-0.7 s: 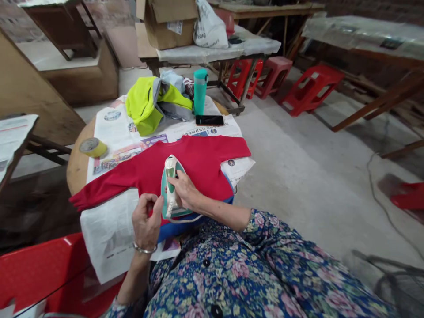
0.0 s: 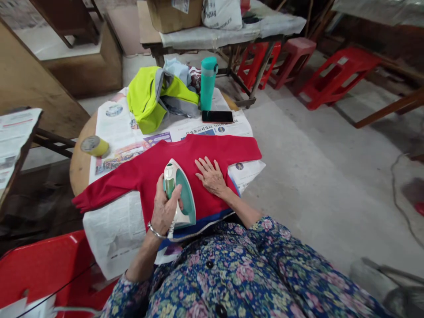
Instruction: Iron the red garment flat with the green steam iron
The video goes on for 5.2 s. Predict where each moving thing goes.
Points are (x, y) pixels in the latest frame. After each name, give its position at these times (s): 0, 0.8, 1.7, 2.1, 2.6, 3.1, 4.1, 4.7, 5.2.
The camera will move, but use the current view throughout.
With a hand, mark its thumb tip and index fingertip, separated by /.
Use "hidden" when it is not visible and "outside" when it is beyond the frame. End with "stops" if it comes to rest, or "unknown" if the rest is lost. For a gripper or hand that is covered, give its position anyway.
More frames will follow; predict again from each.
green and white steam iron: (178, 193) (156, 187) (153, 187) (161, 176) (179, 165) (154, 165) (153, 166) (177, 195) (151, 177)
left hand: (184, 184)/(171, 173) (160, 174)/(151, 166) (154, 173)/(145, 167) (166, 165)/(157, 155) (185, 159)/(186, 145) (151, 148)/(141, 145) (150, 149)/(140, 146) (184, 189)/(179, 171) (149, 154)/(139, 155)

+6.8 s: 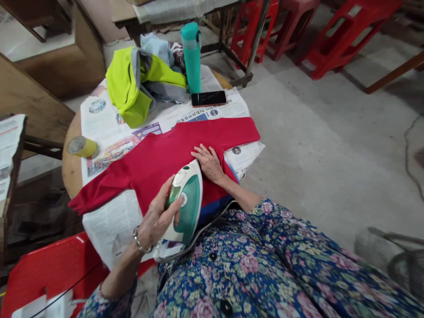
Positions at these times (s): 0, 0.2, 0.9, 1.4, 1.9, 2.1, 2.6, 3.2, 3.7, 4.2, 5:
green and white steam iron: (184, 202) (183, 199) (174, 170) (165, 155) (154, 186) (171, 198) (150, 176) (164, 188) (171, 190) stops
red sweatshirt with blue hem: (180, 172) (180, 172) (180, 172) (180, 172) (180, 172) (180, 172) (180, 172) (180, 172) (180, 172) (189, 175) (183, 173)
left hand: (185, 196)/(181, 177) (186, 195)/(179, 176) (176, 163)/(172, 146) (167, 143)/(161, 132) (150, 173)/(136, 166) (169, 191)/(155, 177) (145, 159)/(133, 155) (165, 178)/(153, 167) (140, 166)/(143, 168) (137, 153)/(138, 153) (130, 145)/(129, 147)
right hand: (198, 157)/(188, 154) (199, 158)/(187, 154) (202, 160)/(188, 155) (201, 159)/(189, 155) (199, 157)/(188, 153) (198, 156)/(188, 153) (199, 157)/(189, 153) (186, 168)/(186, 150) (188, 162)/(188, 147) (192, 126)/(190, 123) (184, 116)/(184, 117)

